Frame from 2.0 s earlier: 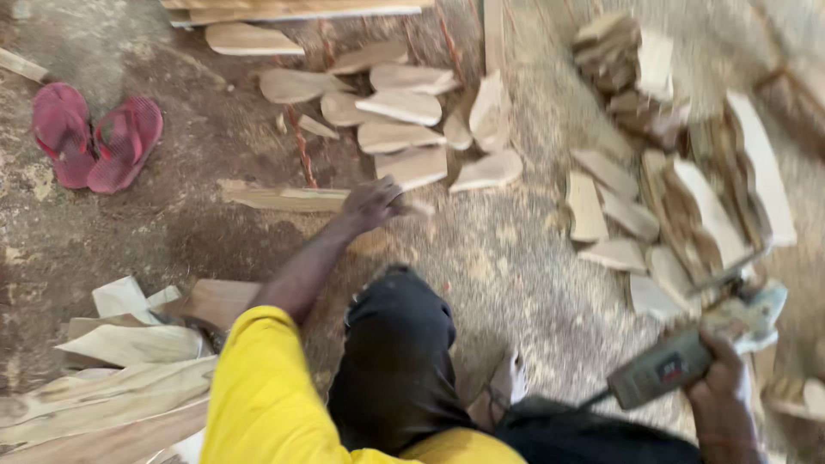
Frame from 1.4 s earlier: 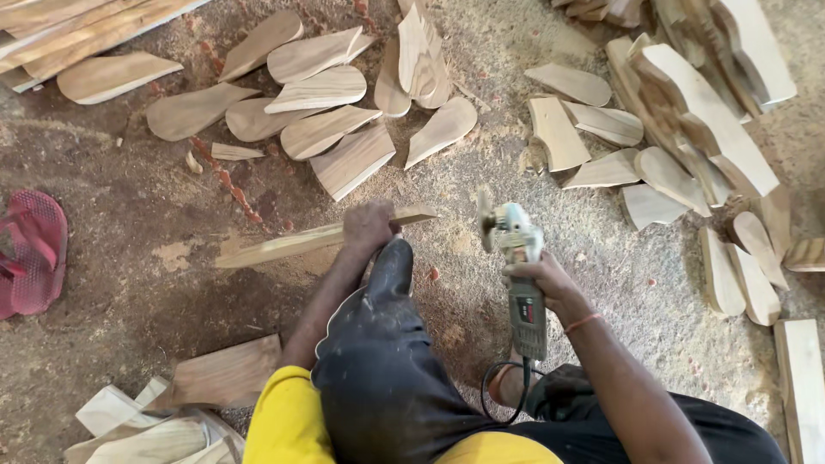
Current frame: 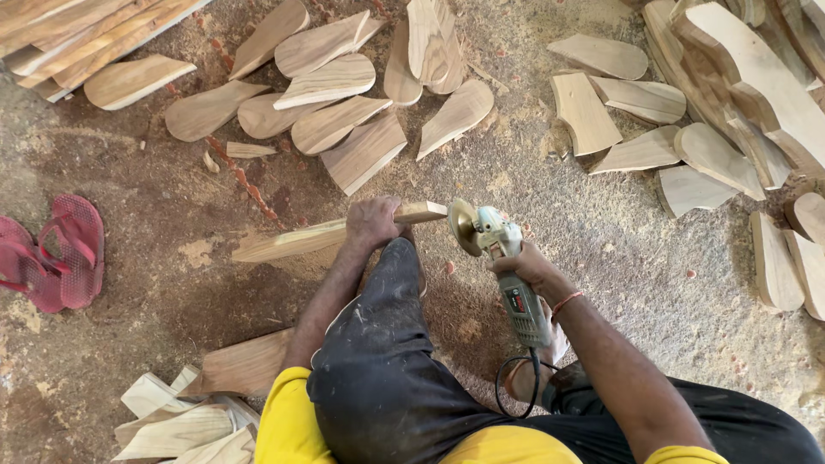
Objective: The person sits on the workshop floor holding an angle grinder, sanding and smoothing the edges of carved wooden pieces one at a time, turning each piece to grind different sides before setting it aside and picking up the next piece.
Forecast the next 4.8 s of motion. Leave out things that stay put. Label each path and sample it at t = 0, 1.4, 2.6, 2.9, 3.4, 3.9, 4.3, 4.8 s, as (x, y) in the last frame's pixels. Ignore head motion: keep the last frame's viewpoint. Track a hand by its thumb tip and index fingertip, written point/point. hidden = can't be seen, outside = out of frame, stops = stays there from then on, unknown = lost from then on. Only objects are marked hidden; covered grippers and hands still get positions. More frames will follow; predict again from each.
angle grinder: (513, 273) (535, 260) (580, 211) (582, 202) (494, 251) (488, 250) (528, 259) (525, 262)
long scalloped wooden piece: (338, 232) (334, 224) (393, 185) (395, 182) (384, 187) (377, 183) (390, 168) (407, 172)
left hand: (407, 217)/(391, 220) (407, 214)/(390, 204) (414, 172)/(393, 138) (415, 174)/(398, 146) (394, 179)/(385, 145) (388, 182)/(373, 148) (380, 162)/(367, 136) (357, 158)/(359, 143)
right hand: (487, 268)/(494, 259) (517, 252)/(524, 244) (547, 238)/(567, 193) (552, 226)/(566, 184) (481, 248)/(477, 217) (472, 248)/(467, 214) (515, 255)/(511, 226) (510, 260)/(510, 234)

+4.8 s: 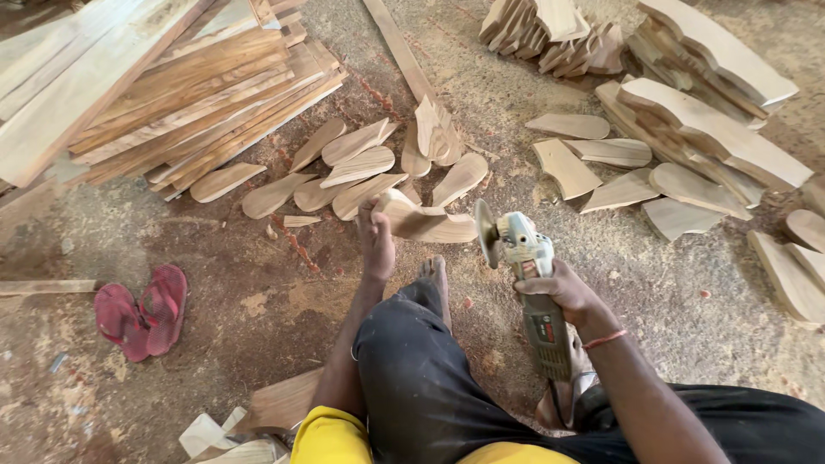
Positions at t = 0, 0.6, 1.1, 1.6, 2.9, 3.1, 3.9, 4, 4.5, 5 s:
angle grinder: (535, 291) (475, 267) (477, 270) (496, 274) (502, 271) (511, 268) (493, 267) (488, 264) (508, 271) (528, 261)
long scalloped wooden piece: (423, 222) (393, 228) (391, 231) (402, 230) (410, 231) (415, 231) (414, 226) (409, 225) (417, 226) (425, 229)
left hand: (382, 213)/(384, 203) (364, 218)/(378, 225) (362, 222)/(378, 225) (366, 220)/(381, 228) (372, 219)/(387, 226) (372, 218)/(387, 225) (379, 211)/(394, 221) (380, 210)/(396, 219) (380, 213)/(394, 226) (371, 212)/(385, 224)
right hand: (520, 289)/(519, 270) (457, 273)/(457, 249) (459, 278)/(458, 249) (476, 280)/(482, 252) (482, 278)/(490, 252) (491, 278)/(503, 251) (478, 275)/(476, 251) (473, 275)/(470, 247) (486, 280)/(493, 254) (513, 276)/(529, 252)

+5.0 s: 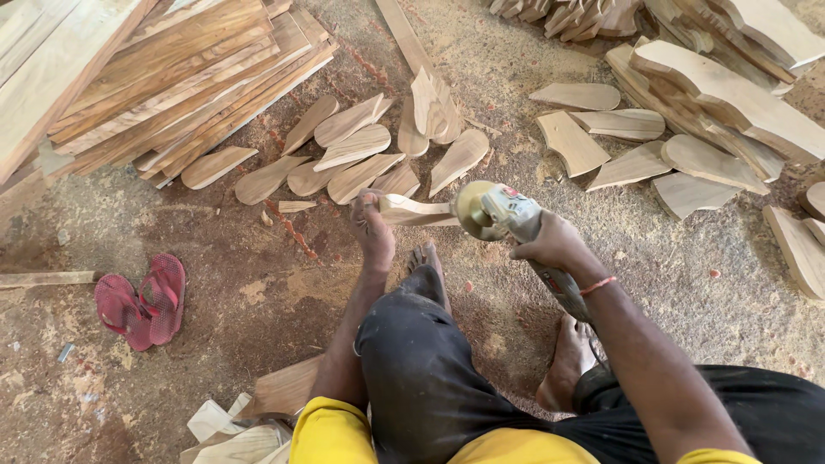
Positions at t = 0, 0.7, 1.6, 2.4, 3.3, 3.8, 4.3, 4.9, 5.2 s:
angle grinder: (531, 242) (537, 276) (519, 278) (521, 273) (551, 247) (524, 272) (537, 271) (548, 256) (568, 253)
long scalloped wooden piece: (423, 213) (408, 248) (409, 251) (410, 252) (420, 247) stops
left hand: (366, 197)/(381, 209) (351, 231)/(354, 247) (364, 239)/(366, 251) (363, 241)/(365, 254) (370, 235)/(370, 247) (372, 234)/(370, 247) (373, 233)/(372, 245) (373, 231)/(372, 242) (367, 231)/(366, 241)
right hand: (515, 258)/(532, 233) (515, 281)/(524, 262) (497, 285)/(507, 263) (498, 282)/(509, 259) (538, 268)/(558, 242) (501, 280)/(509, 257) (512, 279)/(521, 257) (530, 274)/(551, 246) (551, 269)/(567, 250)

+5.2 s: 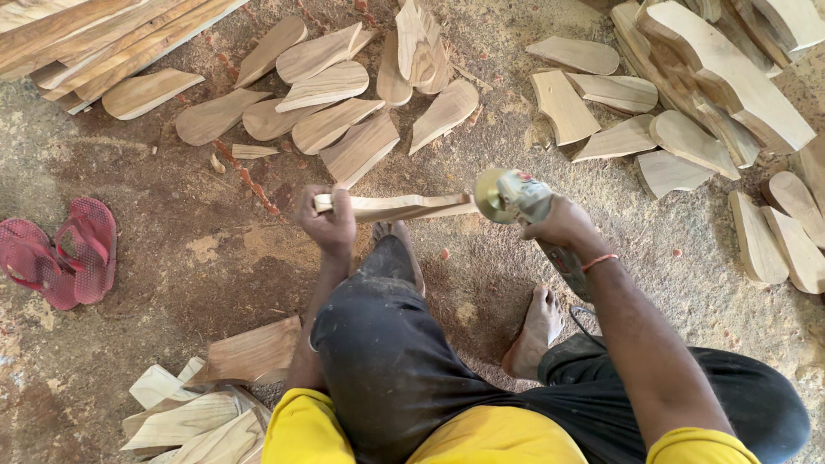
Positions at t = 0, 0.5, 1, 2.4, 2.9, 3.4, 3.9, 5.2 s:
angle grinder: (544, 223) (531, 251) (515, 256) (539, 250) (526, 249) (559, 239) (566, 241) (488, 231)
long scalloped wooden piece: (397, 206) (381, 219) (367, 231) (377, 225) (372, 227) (383, 222) (399, 211) (437, 216)
left hand: (337, 187)/(336, 198) (298, 206)/(298, 220) (288, 229)/(289, 242) (290, 225)/(290, 236) (290, 227)/(290, 241) (292, 220)/(293, 231) (309, 215)/(299, 211) (374, 227)/(371, 218)
right hand: (526, 239)/(543, 220) (512, 251)/(521, 236) (493, 259)/(503, 239) (518, 252)/(530, 237) (505, 257)/(516, 236) (536, 245)/(554, 236) (543, 239)/(558, 231) (479, 245)/(489, 229)

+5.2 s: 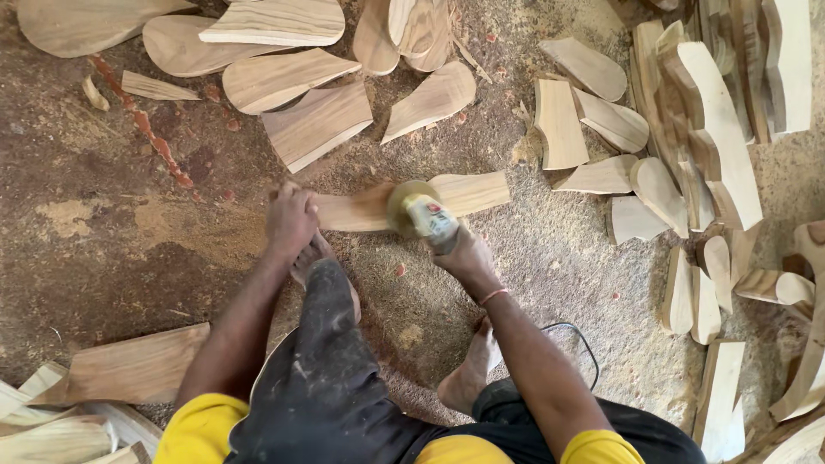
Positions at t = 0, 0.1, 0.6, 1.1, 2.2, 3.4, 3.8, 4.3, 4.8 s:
angle grinder: (446, 237) (449, 237) (501, 238) (490, 239) (487, 249) (480, 207) (427, 226) (486, 219) (511, 216)
long scalloped wooden piece: (393, 208) (396, 209) (398, 207) (401, 206) (463, 197) (447, 177) stops
left hand: (316, 205)/(314, 192) (313, 208)/(310, 194) (317, 205)/(310, 193) (318, 203)/(317, 191) (382, 199)/(383, 176) (336, 204)/(329, 199) (314, 187)/(311, 180) (370, 193)/(367, 195) (358, 198)/(353, 194)
right hand: (434, 252)/(448, 234) (438, 243)/(451, 230) (479, 239)/(500, 227) (469, 240)/(480, 236) (472, 259)/(487, 246) (459, 221)/(478, 196) (423, 246)/(433, 211) (465, 230)/(480, 218) (482, 217)/(504, 205)

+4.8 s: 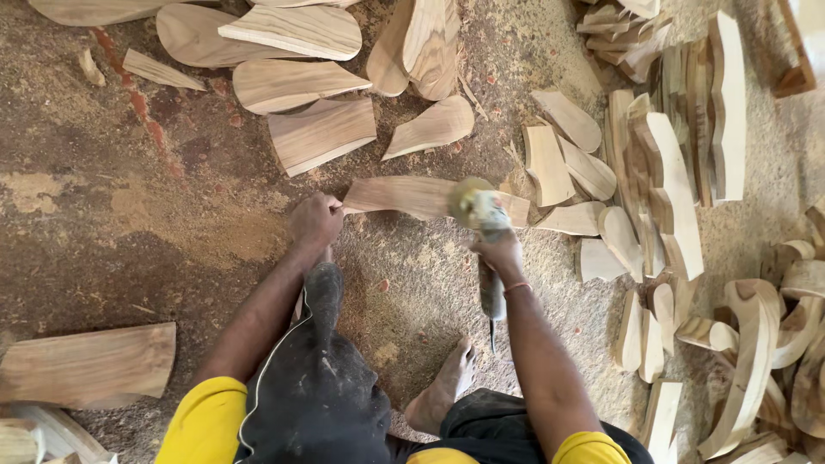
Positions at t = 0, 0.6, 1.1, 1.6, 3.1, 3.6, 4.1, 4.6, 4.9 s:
angle grinder: (490, 245) (491, 266) (481, 249) (467, 253) hidden hidden (673, 327) (652, 315) (628, 328)
long scalloped wooden piece: (436, 198) (437, 201) (409, 208) (407, 208) (134, 254) outside hidden hidden hidden
short wide wooden piece: (322, 133) (322, 133) (322, 133) (322, 133) (322, 133) (322, 133) (327, 130) (350, 146) (366, 171)
left hand: (343, 210)/(338, 206) (354, 211)/(372, 180) (316, 224)/(331, 195) (320, 225)/(327, 183) (205, 295)/(149, 270) outside (338, 164)/(322, 121) (324, 153)/(330, 122) (345, 195)/(339, 186)
right hand: (463, 243)/(484, 233) (465, 264)/(480, 256) (458, 252)/(478, 241) (443, 256)/(465, 242) unknown

